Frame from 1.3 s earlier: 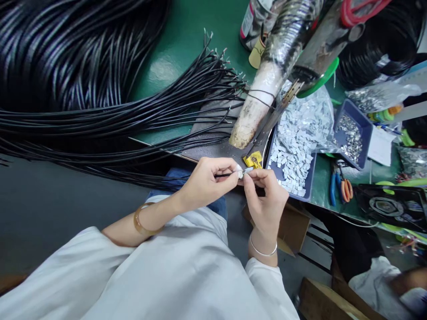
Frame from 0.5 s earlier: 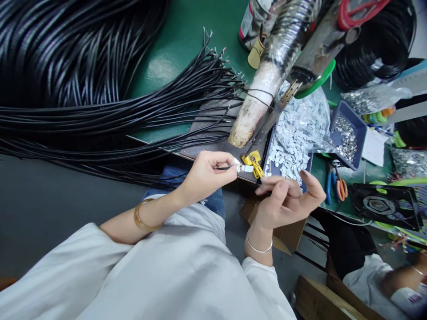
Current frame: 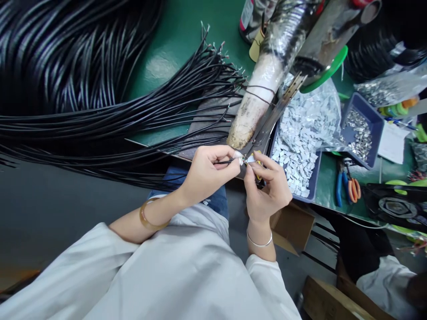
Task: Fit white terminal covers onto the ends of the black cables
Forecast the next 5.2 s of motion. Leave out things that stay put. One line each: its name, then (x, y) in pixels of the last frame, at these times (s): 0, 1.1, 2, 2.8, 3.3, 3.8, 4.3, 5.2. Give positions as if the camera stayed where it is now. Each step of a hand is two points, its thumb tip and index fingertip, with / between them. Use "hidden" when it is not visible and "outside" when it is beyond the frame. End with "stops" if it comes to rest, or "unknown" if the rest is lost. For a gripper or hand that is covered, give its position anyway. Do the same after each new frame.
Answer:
black cable: (224, 162) (224, 162) (218, 195) hidden hidden hidden hidden hidden
black cable: hidden hidden hidden (171, 87) (219, 172) (222, 173) (223, 180) (224, 171)
white terminal cover: (250, 159) (248, 161) (233, 197) hidden hidden hidden hidden hidden
white terminal cover: hidden hidden hidden hidden (267, 187) (247, 170) (244, 171) (249, 169)
left hand: (241, 165)/(240, 167) (240, 165)/(241, 167) (225, 197)/(226, 204) (179, 113)/(176, 118) (238, 176)/(235, 175) (247, 180)/(240, 184) (247, 192)/(240, 194) (240, 178)/(236, 180)

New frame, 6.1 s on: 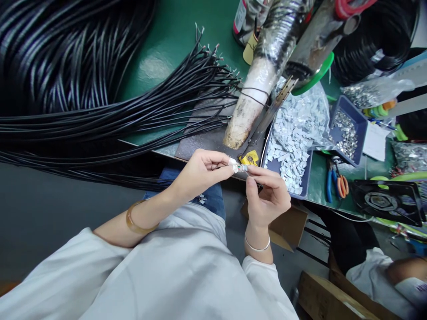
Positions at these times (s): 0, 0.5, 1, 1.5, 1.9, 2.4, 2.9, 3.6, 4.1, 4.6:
black cable: (217, 167) (220, 164) (222, 161) (221, 162) (221, 164) (220, 166) (216, 201) hidden hidden hidden
black cable: hidden hidden hidden hidden hidden hidden hidden (175, 120) (218, 176) (220, 181)
white terminal cover: (244, 168) (244, 166) (246, 159) (245, 161) (245, 161) (244, 163) (235, 206) hidden hidden hidden
white terminal cover: hidden hidden hidden hidden hidden hidden hidden hidden (267, 177) (245, 166)
left hand: (240, 172)/(239, 174) (238, 172)/(240, 173) (237, 163)/(239, 165) (236, 164)/(235, 168) (238, 164)/(236, 168) (240, 165)/(236, 170) (225, 201)/(229, 205) (209, 120)/(201, 117) (242, 181)/(240, 177) (242, 178)/(236, 193)
right hand: (248, 178)/(252, 180) (243, 177)/(247, 181) (244, 171)/(247, 170) (245, 170)/(247, 171) (244, 169)/(247, 171) (241, 170)/(243, 173) unknown

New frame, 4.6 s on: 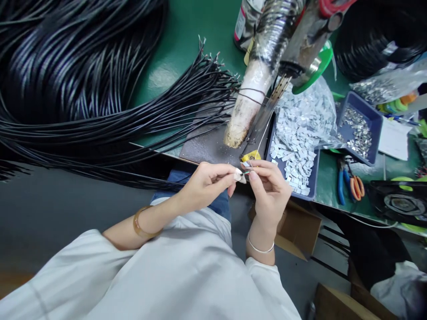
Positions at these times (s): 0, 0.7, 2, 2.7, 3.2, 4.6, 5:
black cable: (220, 179) (219, 177) (220, 161) (221, 160) (220, 162) (219, 203) hidden
white terminal cover: (246, 164) (238, 168) (243, 162) (245, 158) (245, 160) (238, 208) hidden
left hand: (242, 176)/(236, 191) (242, 180)/(233, 191) (241, 167)/(242, 166) (242, 163)/(241, 163) (239, 164)/(238, 165) (228, 178)/(230, 179) (198, 113)/(195, 113)
right hand: (251, 172)/(248, 171) (244, 177)/(241, 174) (243, 174)/(245, 177) (243, 171)/(245, 172) (243, 172)/(246, 173) (315, 188)/(315, 178) (275, 163)/(277, 167)

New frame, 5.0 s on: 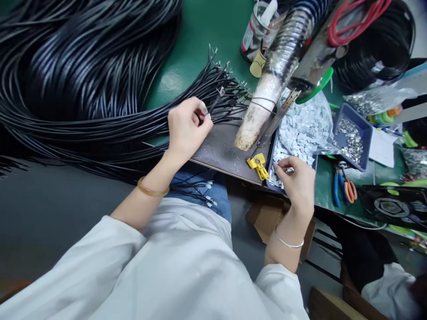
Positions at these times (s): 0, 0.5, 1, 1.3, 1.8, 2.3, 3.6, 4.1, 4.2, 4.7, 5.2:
black cable: (212, 107) (237, 173) (229, 174) (231, 177) (231, 181) (228, 171) (233, 159) (232, 162) (231, 162) (232, 162) (232, 168)
white terminal cover: hidden hidden (250, 170) (249, 171) (246, 175) (257, 171) (256, 158) (253, 161) (253, 161) (254, 161) (254, 167)
left hand: (209, 117)/(207, 117) (241, 178)/(238, 177) (249, 180)/(243, 186) (252, 183)/(244, 190) (250, 188)/(244, 194) (249, 179)/(244, 177) (250, 161)/(249, 165) (248, 165)/(246, 166) (247, 165)/(246, 166) (249, 165)/(247, 167) (249, 169)/(248, 172)
right hand: (278, 166)/(280, 169) (286, 164)/(285, 168) (252, 176)/(251, 175) (252, 181)/(249, 178) (250, 184)/(247, 183) (263, 181)/(263, 179) (251, 169)/(254, 169) (252, 168)/(254, 170) (252, 168)/(254, 170) (252, 170)/(255, 172) (272, 179)/(278, 175)

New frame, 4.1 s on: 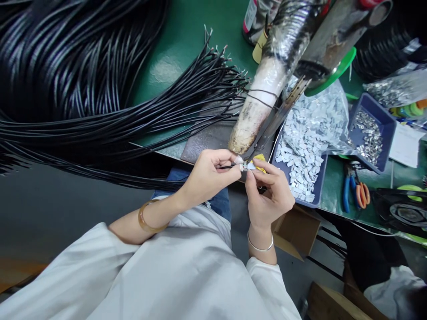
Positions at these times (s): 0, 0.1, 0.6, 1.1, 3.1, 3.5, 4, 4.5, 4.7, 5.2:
black cable: (225, 166) (225, 166) (225, 167) (226, 172) (225, 199) hidden hidden hidden hidden hidden
black cable: hidden hidden hidden hidden hidden (206, 126) (200, 144) (218, 181) (221, 179) (221, 179)
white terminal cover: (250, 165) (250, 165) (251, 166) (251, 172) (241, 202) hidden hidden hidden hidden hidden
left hand: (244, 170)/(242, 170) (243, 169)/(241, 170) (245, 170)/(243, 172) (245, 175)/(243, 178) (229, 202)/(229, 209) (211, 135)/(211, 129) (212, 145)/(216, 135) (246, 194)/(239, 192) (246, 189)/(240, 189) (249, 188)/(234, 197)
right hand: (249, 172)/(250, 175) (249, 173)/(250, 175) (249, 175)/(251, 179) (271, 189)/(277, 186) unknown

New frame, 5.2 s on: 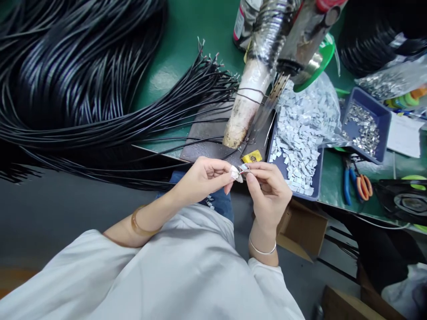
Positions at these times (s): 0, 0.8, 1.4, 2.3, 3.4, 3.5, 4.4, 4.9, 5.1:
black cable: (218, 173) (220, 178) (213, 175) (217, 179) (218, 177) (219, 177) (222, 163) stops
white terminal cover: (244, 167) (240, 169) (245, 166) (242, 163) (253, 165) (246, 175) (246, 161) stops
left hand: (244, 180)/(230, 190) (247, 186)/(232, 192) (239, 178)/(236, 180) (238, 176)/(237, 179) (239, 184)/(232, 186) (239, 184)/(231, 185) (240, 165)/(240, 165) stops
right hand: (249, 174)/(246, 173) (242, 183)/(238, 176) (248, 175)/(246, 171) (244, 176)/(243, 172) (247, 181)/(248, 178) (244, 184)/(244, 182) (244, 170)/(246, 169) stops

